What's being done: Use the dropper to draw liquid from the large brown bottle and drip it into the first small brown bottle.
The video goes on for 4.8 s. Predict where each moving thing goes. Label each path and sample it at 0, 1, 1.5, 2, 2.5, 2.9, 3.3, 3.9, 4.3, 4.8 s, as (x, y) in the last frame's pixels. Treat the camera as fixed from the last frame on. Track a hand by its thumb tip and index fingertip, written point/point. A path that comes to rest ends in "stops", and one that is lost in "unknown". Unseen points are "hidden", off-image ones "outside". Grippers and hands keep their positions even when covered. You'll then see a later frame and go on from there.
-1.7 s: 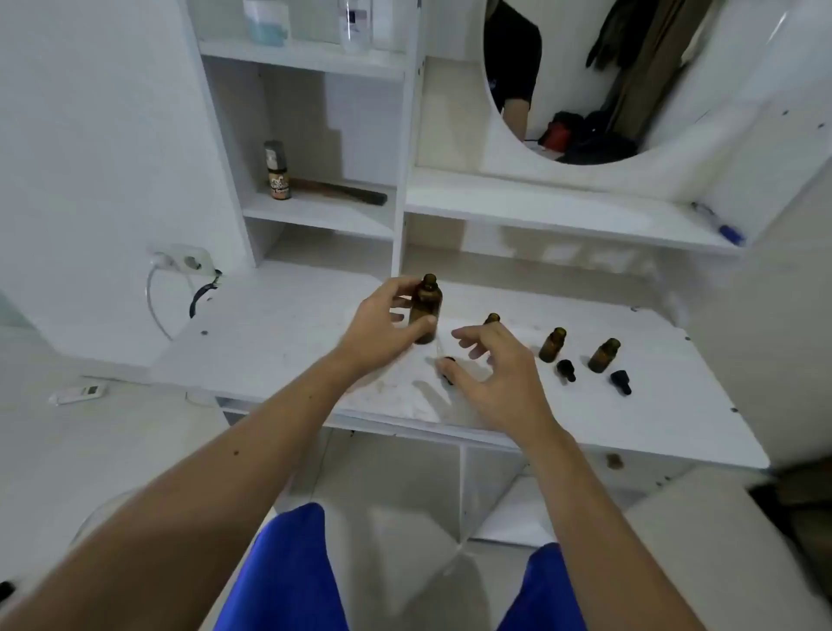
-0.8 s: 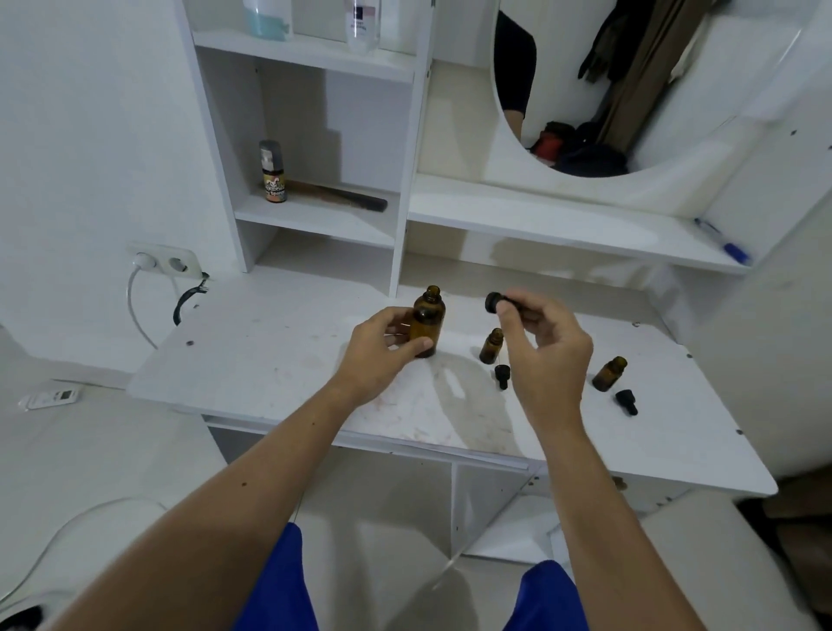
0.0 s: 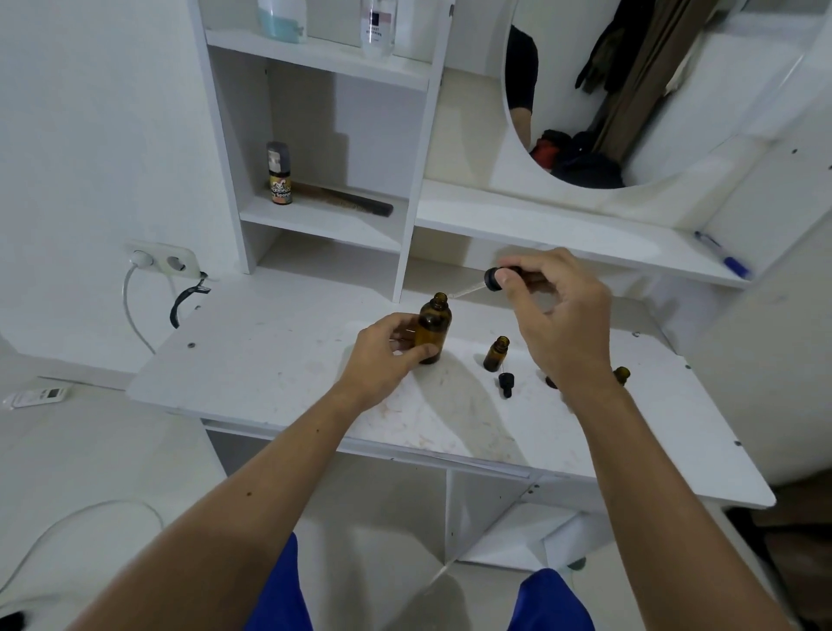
large black-capped glass dropper: (495, 278) (445, 286) (440, 297) (441, 296) (464, 260) (538, 261) (557, 300) (527, 318) (543, 300) (505, 241)
left hand: (434, 349)/(421, 320) (433, 349)/(422, 321) (432, 346)/(422, 319) (432, 346)/(421, 320) (433, 349)/(423, 321) (446, 366)/(422, 349) (508, 368)/(487, 331) (504, 358)/(496, 342) (506, 359)/(491, 334) (424, 355)/(399, 327)
right hand: (508, 272)/(505, 263) (446, 278)/(448, 269) (445, 283)/(443, 288) (444, 284)/(442, 287) (471, 251)/(467, 241) (554, 251)/(550, 243) (571, 291)/(566, 284) (535, 309)/(529, 313) (553, 291)/(549, 285) (519, 233)/(517, 223)

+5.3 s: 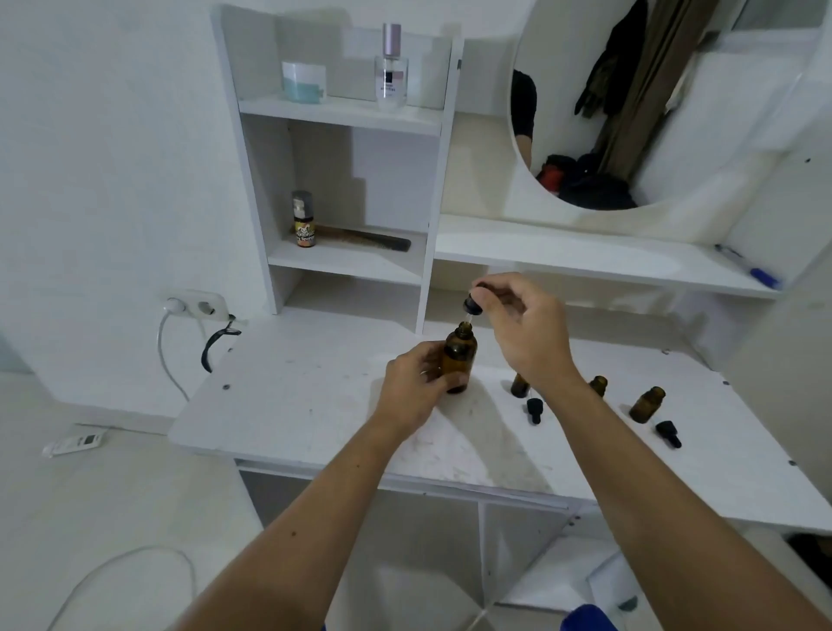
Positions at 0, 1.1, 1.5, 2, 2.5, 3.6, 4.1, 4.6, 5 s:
large black-capped glass dropper: (474, 303) (473, 313) (533, 262) (581, 319) (558, 336) (514, 277) (478, 298) (465, 327) (465, 328)
left hand: (461, 382)/(450, 349) (462, 379)/(450, 349) (464, 387)/(445, 350) (512, 411)/(492, 376) (529, 386)/(522, 370) (442, 403)/(428, 373) (472, 382)/(452, 349) stops
right hand: (479, 292)/(474, 288) (480, 301)/(478, 298) (546, 251)/(547, 245) (592, 306)/(592, 304) (566, 326)/(564, 329) (524, 270)/(530, 263) (482, 287)/(483, 279) (468, 312)/(467, 313) (470, 315)/(468, 319)

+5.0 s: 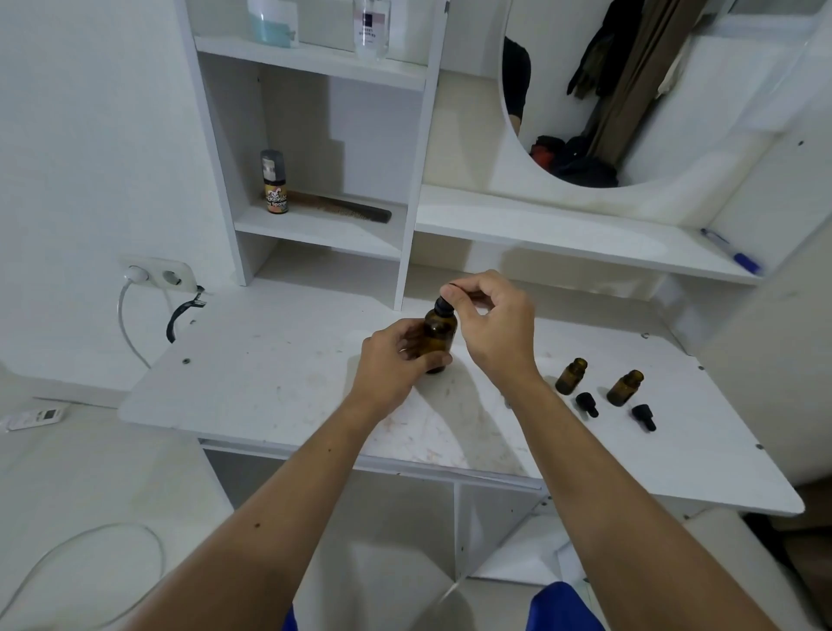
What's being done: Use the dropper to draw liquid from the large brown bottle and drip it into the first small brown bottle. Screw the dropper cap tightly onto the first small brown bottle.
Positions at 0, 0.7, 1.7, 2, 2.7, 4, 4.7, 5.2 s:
large black-capped glass dropper: (445, 304) (487, 251) (563, 299) (546, 307) (531, 318) (460, 271) (448, 303) (448, 303)
left hand: (449, 359)/(431, 326) (447, 359)/(422, 319) (506, 364)/(500, 340) (503, 363)/(501, 346) (500, 365)/(500, 349) (437, 360)/(422, 330) (439, 359)/(414, 330) (475, 366)/(478, 349)
right hand: (450, 291)/(448, 295) (500, 240)/(497, 230) (576, 288)/(574, 283) (554, 296)/(553, 293) (537, 306)/(534, 310) (460, 257)/(467, 258) (474, 292)/(480, 276) (487, 391)/(516, 371)

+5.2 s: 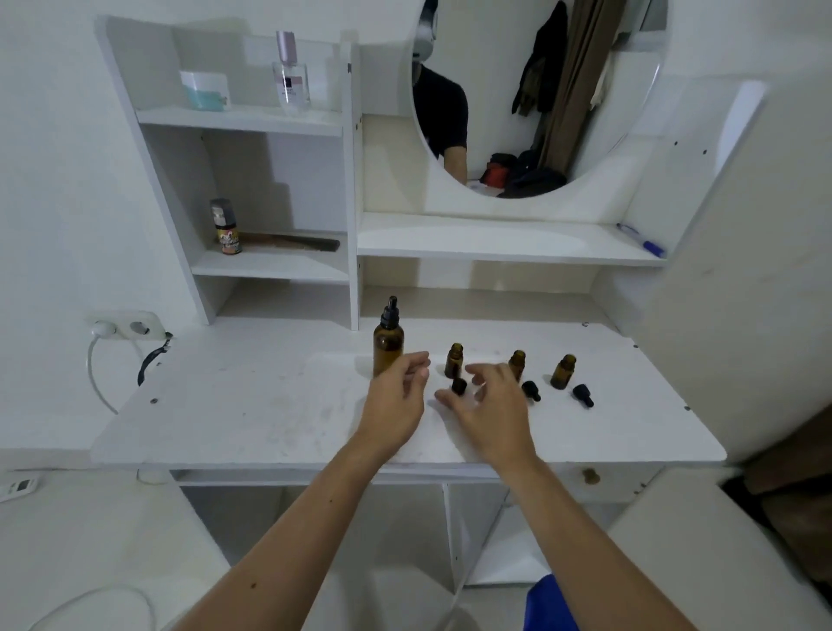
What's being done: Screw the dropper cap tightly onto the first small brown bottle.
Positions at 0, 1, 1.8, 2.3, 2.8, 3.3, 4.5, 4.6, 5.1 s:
small black dropper cap: (459, 386) (487, 346) (457, 351) stops
left hand: (423, 369)/(426, 354) (456, 369)/(454, 354) (455, 369)/(456, 354) stops
right hand: (437, 391)/(464, 370) (493, 351)/(482, 336) (462, 353)/(454, 342) (459, 353)/(456, 340) (453, 355)/(467, 342) (456, 356)/(462, 343) stops

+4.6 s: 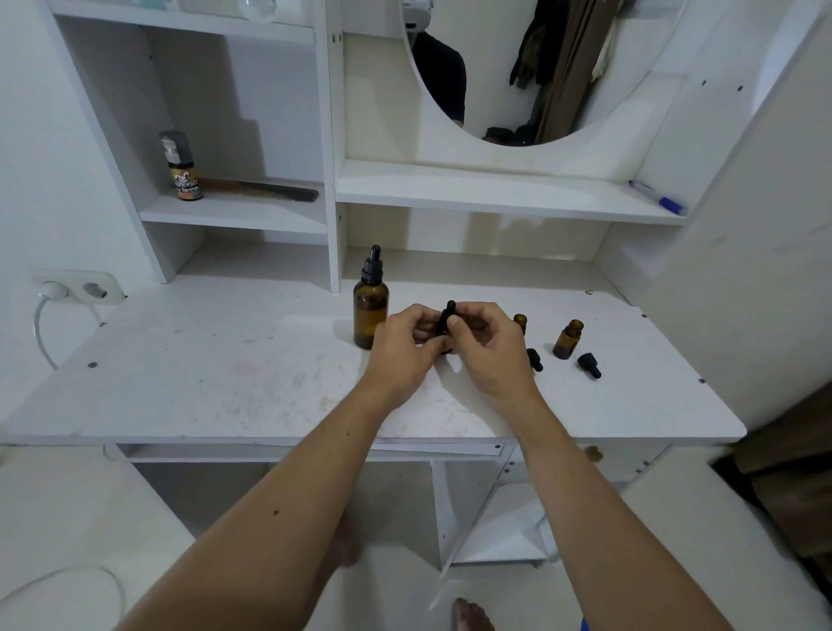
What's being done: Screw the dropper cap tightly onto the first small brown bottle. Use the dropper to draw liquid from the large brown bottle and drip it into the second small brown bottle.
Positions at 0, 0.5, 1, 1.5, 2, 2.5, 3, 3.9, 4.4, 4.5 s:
large black-capped glass dropper: (372, 268) (372, 268) (372, 268) (372, 268) (371, 270) (373, 262) (430, 188) (564, 272) (549, 290) (550, 288)
left hand: (443, 338)/(441, 319) (441, 339)/(442, 319) (450, 341)/(438, 312) (363, 331)/(332, 308) (366, 332)/(356, 306) (371, 335)/(358, 309) (376, 336)/(355, 311) (523, 347)/(506, 317) (513, 340)/(516, 327) (512, 340)/(516, 327)
right hand: (454, 318)/(453, 306) (455, 317)/(456, 307) (453, 318)/(466, 295) (388, 260)/(391, 243) (373, 248)/(374, 256) (374, 242)/(373, 248) (438, 172)/(440, 169) (573, 260)/(573, 256) (558, 279)/(554, 286) (560, 278)/(554, 286)

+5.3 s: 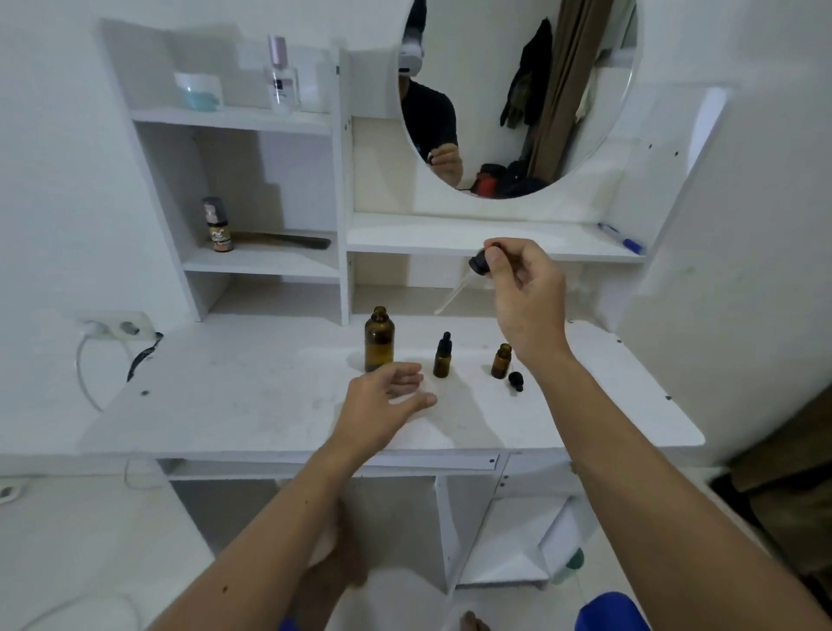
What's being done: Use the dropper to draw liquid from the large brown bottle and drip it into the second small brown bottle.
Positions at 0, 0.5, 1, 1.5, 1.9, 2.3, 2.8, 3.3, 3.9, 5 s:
large black-capped glass dropper: (481, 263) (405, 257) (383, 287) (378, 310) (378, 309) (399, 264) (512, 282) (544, 306) (521, 324) (464, 265)
left hand: (436, 397)/(419, 367) (384, 368)/(353, 335) (379, 362)/(366, 339) (378, 361)/(365, 339) (377, 360)/(365, 337) (378, 361)/(368, 341) (389, 372)/(353, 355) (503, 376)/(481, 346) (500, 365)/(500, 353) (383, 387)/(370, 367)
right hand: (493, 253)/(487, 249) (415, 249)/(411, 242) (390, 278)/(383, 270) (383, 298)/(378, 301) (382, 296)/(379, 300) (406, 251)/(406, 249) (524, 270)/(522, 267) (552, 294)/(554, 292) (525, 313)/(524, 320) (477, 256)/(475, 250)

